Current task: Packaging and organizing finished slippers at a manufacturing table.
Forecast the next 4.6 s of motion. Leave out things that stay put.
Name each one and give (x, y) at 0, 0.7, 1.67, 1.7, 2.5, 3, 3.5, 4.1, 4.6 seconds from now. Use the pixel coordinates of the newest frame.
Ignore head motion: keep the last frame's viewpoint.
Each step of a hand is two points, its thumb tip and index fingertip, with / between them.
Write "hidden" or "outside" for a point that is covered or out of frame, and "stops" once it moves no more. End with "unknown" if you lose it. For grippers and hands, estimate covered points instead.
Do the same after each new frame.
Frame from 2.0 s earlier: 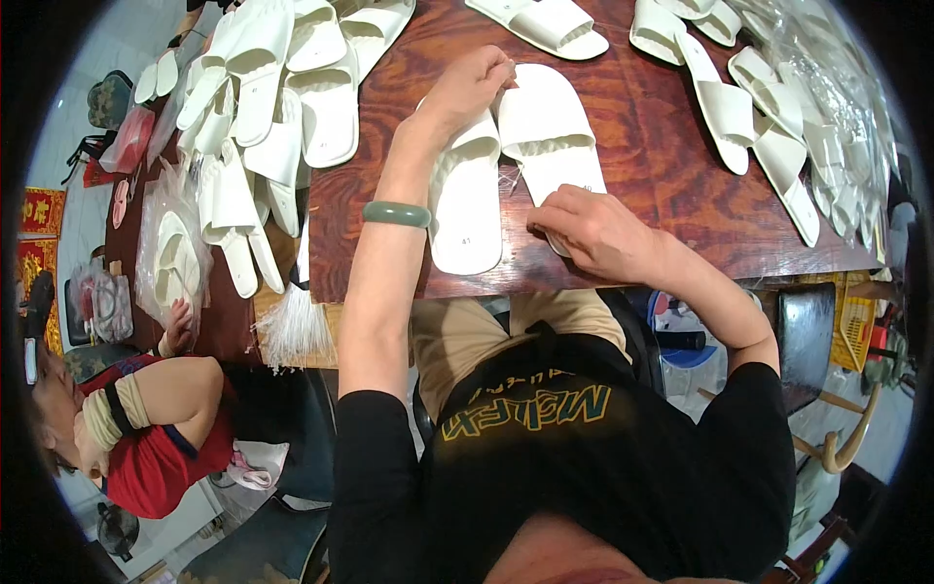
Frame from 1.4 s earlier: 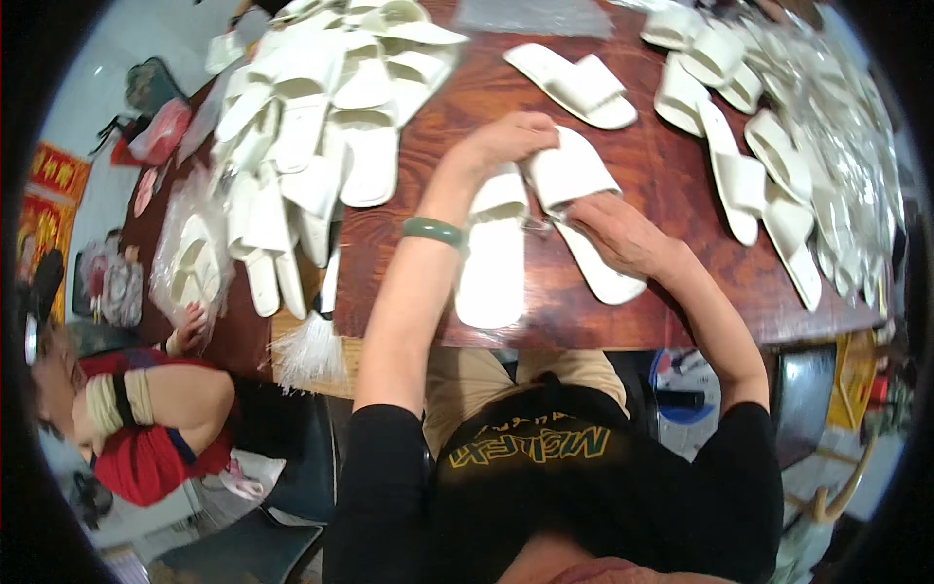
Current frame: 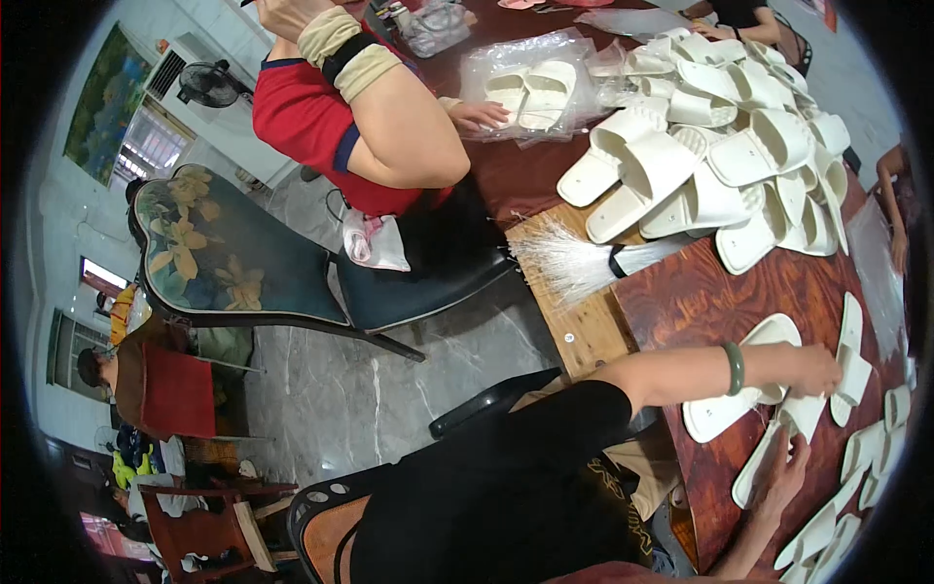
thin clear plastic tie: (764, 419) (760, 440) hidden hidden (812, 360) (805, 352) (820, 347) (826, 354) (837, 343)
left hand: (823, 394)/(822, 393) (823, 412)/(818, 412) (813, 367)/(813, 366) (810, 367)/(812, 365) (830, 333)/(824, 340) (811, 336)/(807, 343) (831, 336)/(827, 347) (849, 334)/(845, 343) (838, 319)/(837, 327)
right hand: (784, 452)/(793, 430) (784, 456)/(786, 452) (761, 432)/(771, 430) (762, 436)/(773, 436) (763, 429)/(768, 432) (763, 424)/(764, 431) (765, 442)/(781, 420) (826, 369)/(832, 350) (838, 361)/(836, 350)

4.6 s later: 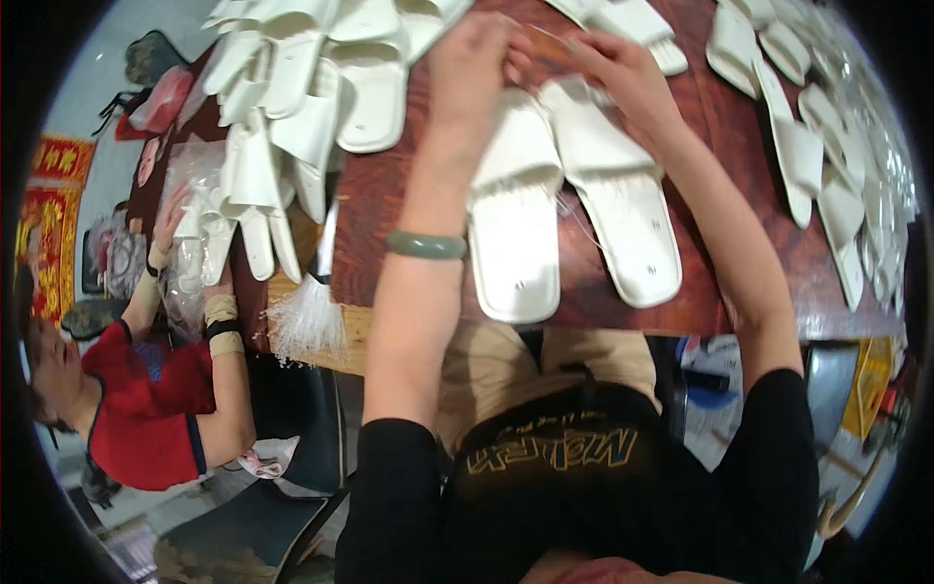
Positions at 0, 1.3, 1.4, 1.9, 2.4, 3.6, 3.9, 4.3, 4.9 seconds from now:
white slide slipper: (514, 207) (514, 207) (514, 207) (514, 207) (514, 207) (514, 207) (514, 207) (483, 154) (235, 84)
white slide slipper: (613, 193) (613, 193) (613, 193) (613, 193) (613, 193) (613, 193) (613, 193) (580, 182) (272, 82)
thin clear plastic tie: (543, 35) (557, 52) (562, 50) (570, 55) (562, 59) hidden hidden hidden hidden
left hand: (507, 23)/(520, 28) (550, 55)/(554, 62) (556, 50)/(562, 61) (560, 56)/(567, 72) (558, 60)/(565, 78) (146, 538)/(146, 547) (546, 344)/(515, 324) (529, 150)/(514, 155) (245, 89)/(246, 88)
right hand: (569, 41)/(557, 40) (568, 56)/(562, 50) (578, 60)/(570, 53) (584, 64)/(573, 58) (575, 68)/(568, 63) (596, 40)/(593, 53) (609, 51)/(602, 61) (620, 41)/(606, 50) (615, 56)/(612, 74)

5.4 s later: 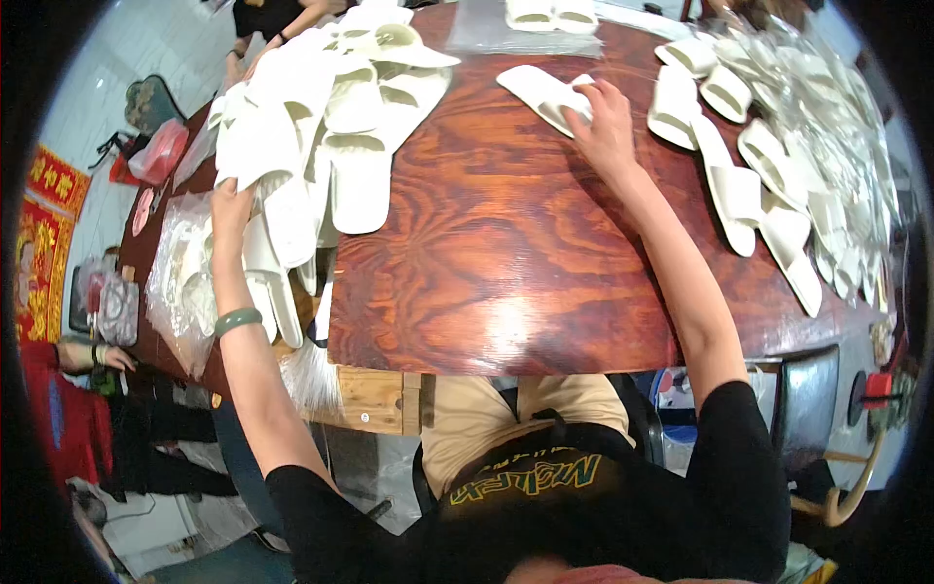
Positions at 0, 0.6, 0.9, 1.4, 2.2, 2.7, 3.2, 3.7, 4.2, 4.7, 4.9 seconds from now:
white slide slipper: (248, 168) (236, 202) stops
white slide slipper: (285, 182) (288, 248) stops
white slide slipper, size 41: (555, 99) (529, 167) (626, 282) (626, 282) (586, 290) stops
white slide slipper, size 43: (673, 105) (673, 105) (673, 105) (520, 206) (515, 279) (491, 296) (491, 296) (510, 277) stops
thin clear plastic tie: hidden hidden hidden hidden hidden hidden hidden (538, 329) (542, 274) (525, 193) (534, 195)
left hand: (255, 182)/(254, 180) (243, 242)/(221, 231) (242, 255)/(215, 246) (475, 244)/(442, 233) (491, 253)/(480, 242) (552, 212)/(580, 214) (457, 151)/(472, 143) (496, 177)/(498, 174) (472, 166)/(472, 186) (493, 170)/(480, 188) (520, 183)/(503, 199)
right hand: (563, 113)/(575, 92) (551, 186)/(539, 128) (608, 188)/(608, 178) (582, 196)/(534, 162) (602, 281)/(585, 200) (562, 302)/(535, 274) (612, 349)/(606, 355) (578, 367)/(580, 378) (548, 286)/(547, 302) (548, 278)/(543, 290) (548, 278)/(544, 290)

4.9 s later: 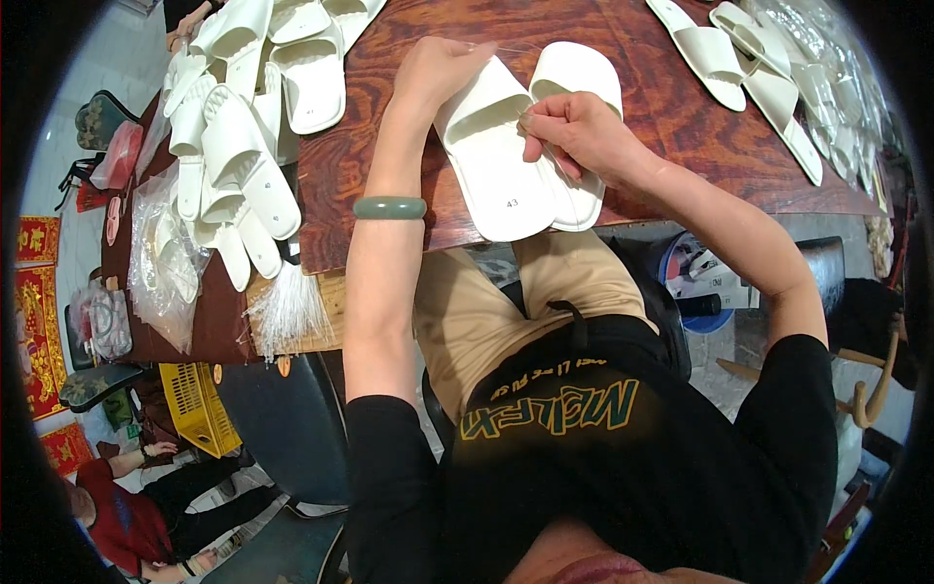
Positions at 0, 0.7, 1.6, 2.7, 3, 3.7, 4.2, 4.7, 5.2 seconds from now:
thin clear plastic tie: (504, 50) (532, 49) (539, 53) (487, 22) outside (499, 6) (504, 9) (512, 13) (507, 16)
left hand: (487, 45)/(471, 67) (531, 26)/(528, 28) (541, 38)/(542, 54) (478, 4)/(491, 10) (465, 3)/(480, 5) (481, 10)/(489, 8) (493, 12)/(501, 8) (501, 7)/(513, 12) (501, 14)/(512, 15)
right hand: (532, 125)/(530, 141) (645, 226)/(629, 185) (553, 214)/(545, 190) (497, 33)/(494, 24) (524, 7)/(511, 3) (521, 12)/(517, 12) (521, 15)/(521, 17) stops

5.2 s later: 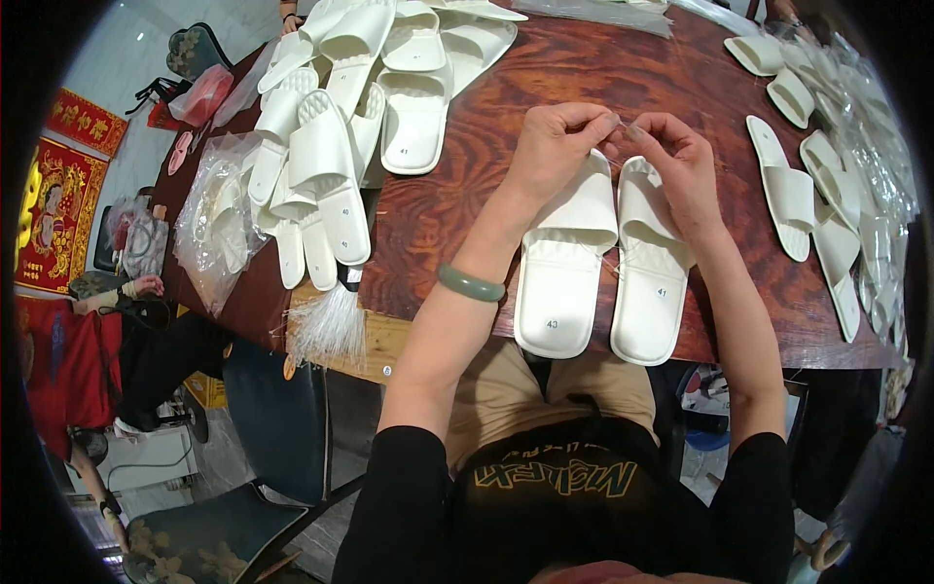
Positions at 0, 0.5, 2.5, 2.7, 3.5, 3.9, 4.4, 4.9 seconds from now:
white slide slipper, size 41: (651, 263) (651, 263) (630, 252) (574, 218) (360, 55) (255, 41) hidden hidden
white slide slipper, size 43: (565, 255) (565, 255) (561, 206) (492, 148) (306, 57) (212, 66) hidden hidden
thin clear plastic tie: (622, 124) (625, 131) hidden (578, 82) hidden hidden hidden hidden
left hand: (617, 122)/(626, 125) (618, 126)/(629, 130) (615, 209)/(586, 202) (525, 175)/(529, 175) (329, 48)/(325, 56) (152, 51)/(225, 30) (338, 79)/(508, 62) (606, 173)/(605, 191)
right hand: (638, 131)/(635, 131) (638, 133)/(636, 135) (651, 122)/(642, 120) (658, 123)/(652, 123) (659, 133)/(653, 139) (655, 135)/(648, 140) (600, 374)/(562, 374) (847, 247)/(852, 222)

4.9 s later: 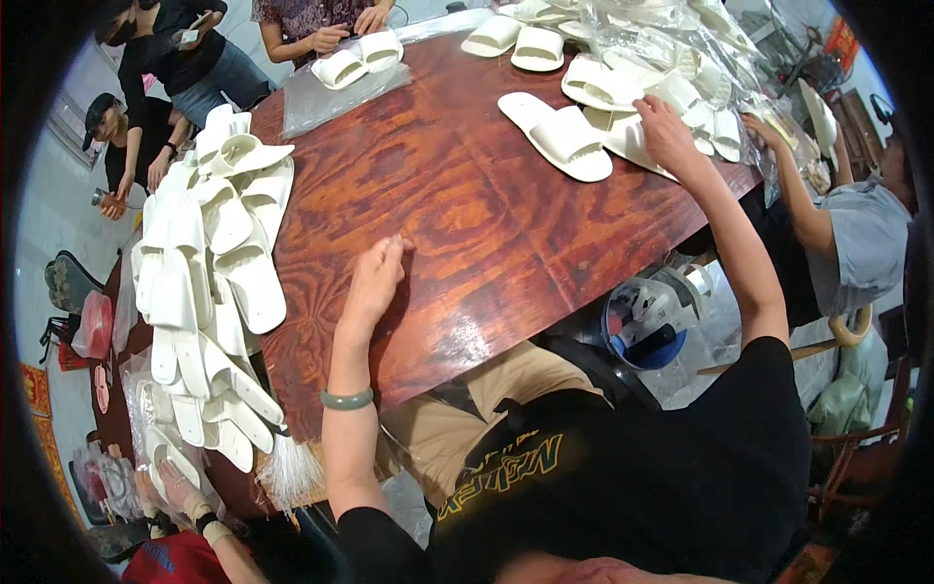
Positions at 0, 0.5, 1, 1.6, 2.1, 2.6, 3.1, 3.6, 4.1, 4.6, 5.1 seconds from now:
white slide slipper: (606, 85) (589, 95) (621, 120) (609, 139) (504, 239) (435, 255) (383, 288) (383, 288) (419, 252) (418, 264) (423, 260)
white slide slipper: (558, 136) (558, 136) (558, 136) (547, 132) (462, 186) (441, 191) (411, 289) (365, 309) stops
thin clear plastic tie: hidden hidden hidden hidden hidden hidden hidden (502, 308) (373, 187) (361, 210) hidden
left hand: (397, 238)/(410, 249) (398, 241)/(409, 251) (453, 229)/(445, 235) (551, 157)/(523, 130) (409, 184)/(419, 162) (437, 271)/(382, 242) (352, 273)/(378, 247) (325, 272)/(375, 250) (326, 211)/(334, 210) (304, 220)/(313, 234) (342, 214)/(334, 235)
right hand: (647, 125)/(638, 102) (616, 101)/(606, 90) (636, 119)/(623, 110) (622, 149)/(612, 145) (483, 246)/(470, 233) (432, 177)/(404, 163) (449, 305)/(416, 244) (512, 310)/(513, 329) (490, 269)/(482, 283) (400, 262)/(388, 269) (373, 254)/(370, 260)

